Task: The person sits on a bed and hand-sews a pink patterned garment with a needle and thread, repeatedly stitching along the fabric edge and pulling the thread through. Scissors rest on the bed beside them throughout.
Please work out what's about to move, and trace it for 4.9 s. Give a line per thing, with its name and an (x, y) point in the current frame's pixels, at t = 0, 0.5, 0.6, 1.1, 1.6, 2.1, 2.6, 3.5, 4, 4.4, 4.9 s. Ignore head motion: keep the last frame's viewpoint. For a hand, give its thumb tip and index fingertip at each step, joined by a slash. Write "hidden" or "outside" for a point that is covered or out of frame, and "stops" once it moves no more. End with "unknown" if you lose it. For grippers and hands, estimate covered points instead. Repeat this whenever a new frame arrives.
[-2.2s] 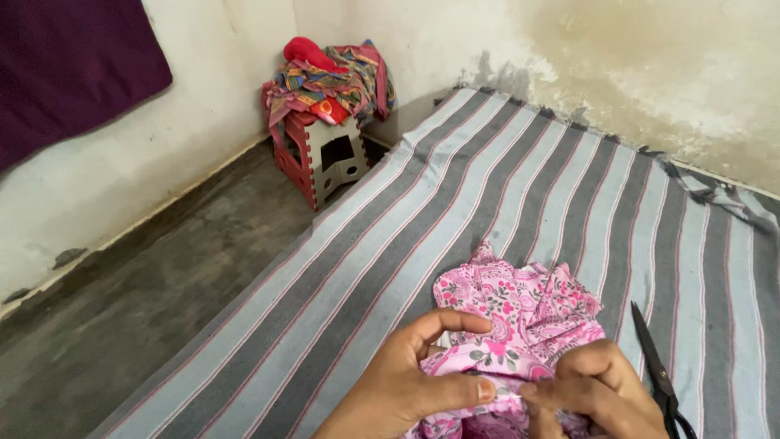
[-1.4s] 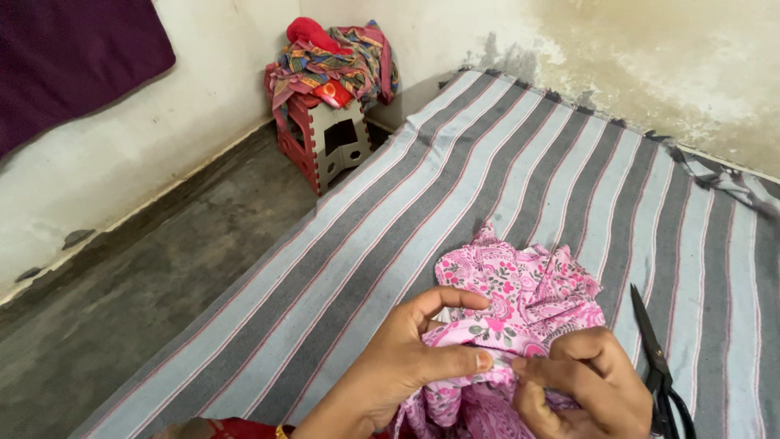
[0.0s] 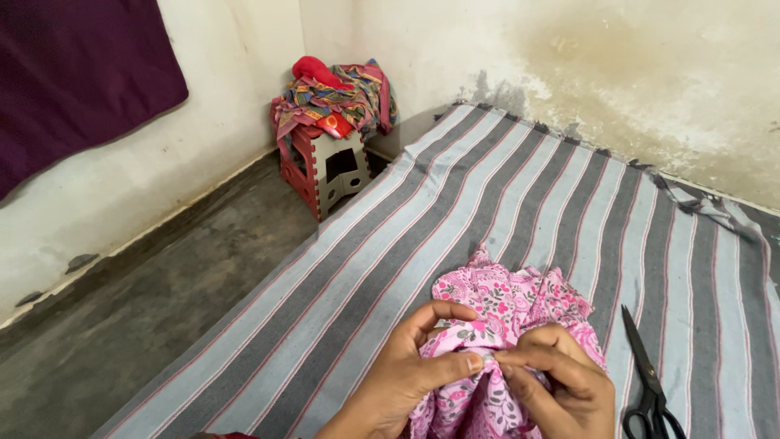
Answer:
pink floral garment: (485, 372) (485, 376) (486, 377) (479, 386) (469, 393) (446, 367) (427, 367) (478, 383) stops
sewing needle with thread: (492, 357) (494, 361) (495, 359) (482, 349) (608, 329) (711, 314) (714, 357) (481, 344) (526, 348) (544, 352) (554, 334)
left hand: (475, 363)/(475, 322) (479, 368)/(475, 325) (480, 365)/(474, 324) (477, 360)/(466, 324) (470, 352)/(457, 320) (391, 293)/(379, 271) (359, 277)/(343, 260) (457, 338)/(451, 305) (460, 337)/(453, 304) (456, 334)/(448, 299) (448, 329)/(441, 293)
right hand: (509, 375)/(504, 356) (505, 372)/(509, 359) (509, 369)/(508, 358) (496, 366)/(492, 347) (484, 369)/(475, 352) outside/(768, 340) (768, 367)/(761, 351) (488, 358)/(487, 348) (550, 355)/(533, 364) (561, 344)/(544, 355) (570, 342)/(548, 340)

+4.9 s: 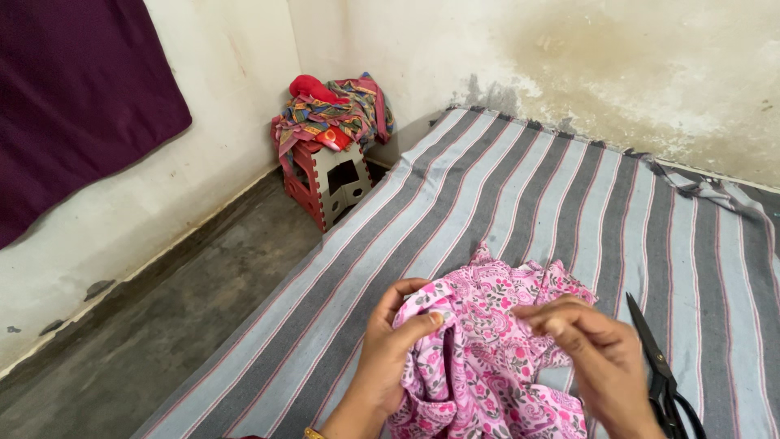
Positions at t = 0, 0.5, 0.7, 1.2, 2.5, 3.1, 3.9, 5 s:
pink floral garment: (475, 366) (482, 370) (482, 371) (499, 368) (498, 371) (490, 370) (479, 371) (474, 372)
sewing needle with thread: (542, 317) (537, 314) (535, 313) (530, 310) (522, 314) (538, 318) (482, 338) (479, 341)
left hand: (440, 319)/(432, 286) (449, 329)/(451, 289) (449, 330)/(451, 289) (460, 332)/(459, 299) (470, 351)/(472, 333) (462, 343)/(458, 318) stops
right hand: (558, 324)/(538, 324) (511, 324)/(491, 302) (505, 337)/(482, 335) (540, 314)/(530, 325) (534, 316)/(528, 329) (553, 315)/(546, 310) (495, 356)/(491, 339) (491, 357)/(487, 340)

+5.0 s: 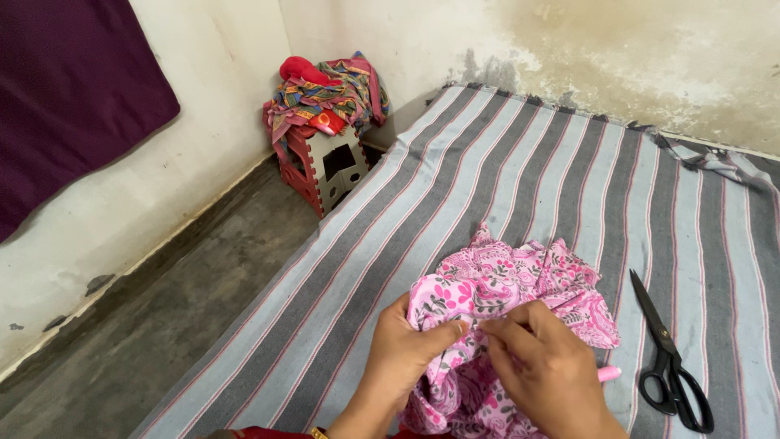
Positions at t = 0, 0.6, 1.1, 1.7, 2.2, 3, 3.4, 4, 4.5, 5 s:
sewing needle with thread: (478, 324) (473, 325) (481, 325) (482, 333) (468, 332) (468, 327) (545, 300) (741, 290) (541, 287) (474, 323)
left hand: (462, 325)/(458, 300) (464, 326)/(459, 306) (465, 328)/(462, 307) (469, 333)/(466, 312) (462, 331)/(456, 302) (466, 327)/(457, 302) (443, 313)/(432, 287) (409, 289)/(401, 277) (437, 303)/(430, 289) (447, 311)/(439, 298)
right hand: (490, 340)/(486, 323) (492, 338)/(483, 325) (497, 334)/(488, 326) (497, 339)/(491, 332) (481, 343)/(477, 329) (484, 336)/(479, 324) (569, 298)/(563, 297) outside (548, 293)/(541, 281) (483, 330)/(485, 321)

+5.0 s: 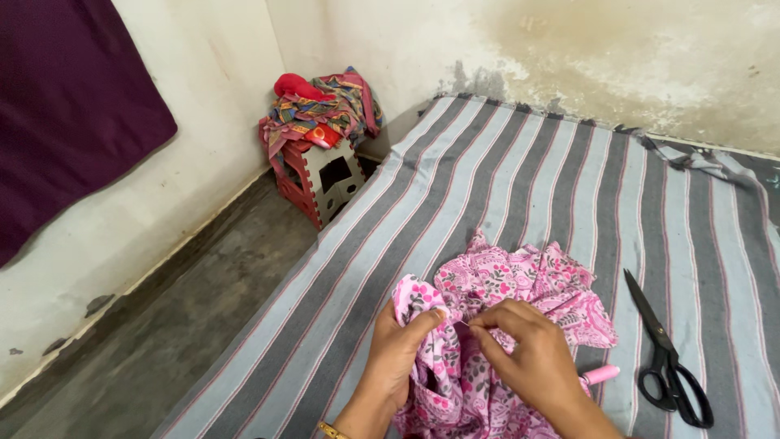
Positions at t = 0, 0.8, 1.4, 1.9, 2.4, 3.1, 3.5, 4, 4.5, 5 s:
pink floral garment: (466, 363) (465, 364) (459, 362) (467, 363) (462, 364) (480, 360) (482, 362) (481, 363) (481, 363) (466, 367)
sewing needle with thread: (467, 324) (466, 331) (486, 370) (494, 342) (486, 346) (573, 270) (519, 293) (492, 320) (526, 290) (468, 327)
left hand: (439, 314)/(432, 302) (436, 312)/(427, 295) (425, 306)/(417, 291) (431, 311)/(424, 290) (429, 306)/(417, 288) (443, 311)/(436, 288) (455, 318)/(446, 288) (462, 322)/(452, 293) (454, 317)/(443, 288) (445, 310)/(437, 293)
right hand: (475, 331)/(477, 322) (470, 342)/(470, 342) (492, 380)/(497, 379) (503, 347)/(499, 350) (484, 346)/(483, 352) (579, 277)/(572, 272) (527, 304)/(525, 290) (501, 320)/(506, 316) (532, 296)/(534, 289) (466, 342)/(474, 322)

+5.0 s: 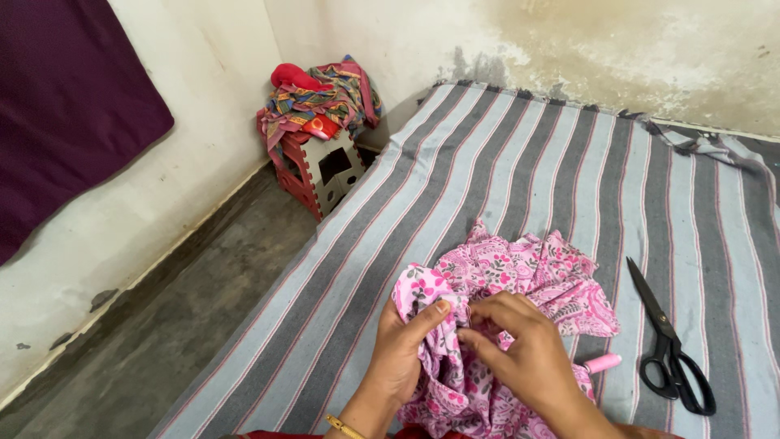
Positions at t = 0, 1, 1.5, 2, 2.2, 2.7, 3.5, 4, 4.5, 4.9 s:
pink floral garment: (466, 360) (466, 357) (470, 353) (468, 353) (467, 353) (468, 355) (459, 358) (472, 354) (486, 349) (474, 350)
sewing needle with thread: (467, 320) (470, 317) (474, 312) (469, 310) (474, 311) (489, 328) (478, 337) (497, 316) (590, 256) (473, 308)
left hand: (444, 303)/(435, 285) (429, 293)/(419, 277) (427, 293)/(419, 277) (434, 298)/(427, 282) (430, 295)/(422, 277) (427, 295)/(418, 277) (432, 303)/(418, 280) (426, 293)/(418, 273) (440, 300)/(430, 272) (455, 313)/(446, 291)
right hand: (465, 335)/(473, 315) (469, 343)/(469, 315) (484, 321)/(481, 308) (479, 320)/(479, 310) (485, 320)/(489, 314) (495, 336)/(496, 335) (483, 333)/(480, 342) (509, 321)/(500, 317) (596, 270)/(598, 255) (481, 322)/(479, 300)

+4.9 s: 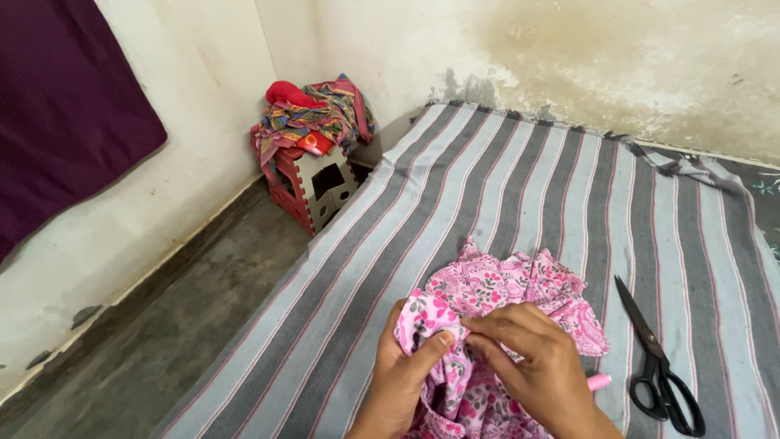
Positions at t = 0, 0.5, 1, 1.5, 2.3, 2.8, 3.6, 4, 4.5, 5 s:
pink floral garment: (466, 372) (476, 371) (473, 368) (455, 370) (453, 369) (446, 386) (422, 361) (428, 364) (461, 376) (503, 396)
sewing needle with thread: (464, 329) (492, 315) (505, 293) (456, 326) (467, 326) (460, 365) (432, 413) (463, 393) (628, 266) (500, 304)
left hand: (446, 334)/(438, 311) (450, 335)/(439, 309) (425, 321)/(416, 293) (420, 322)/(418, 305) (426, 324)/(434, 317) (439, 328)/(446, 327) (378, 296)/(369, 292) (382, 297)/(382, 288) (406, 303)/(412, 291) (497, 415)/(505, 369)
right hand: (473, 343)/(470, 321) (499, 318)/(505, 312) (514, 305)/(510, 291) (459, 340)/(464, 322) (476, 336)/(478, 325) (465, 365)/(460, 368) (440, 406)/(440, 411) (473, 390)/(468, 394) (648, 284)/(642, 275) (517, 302)/(510, 299)

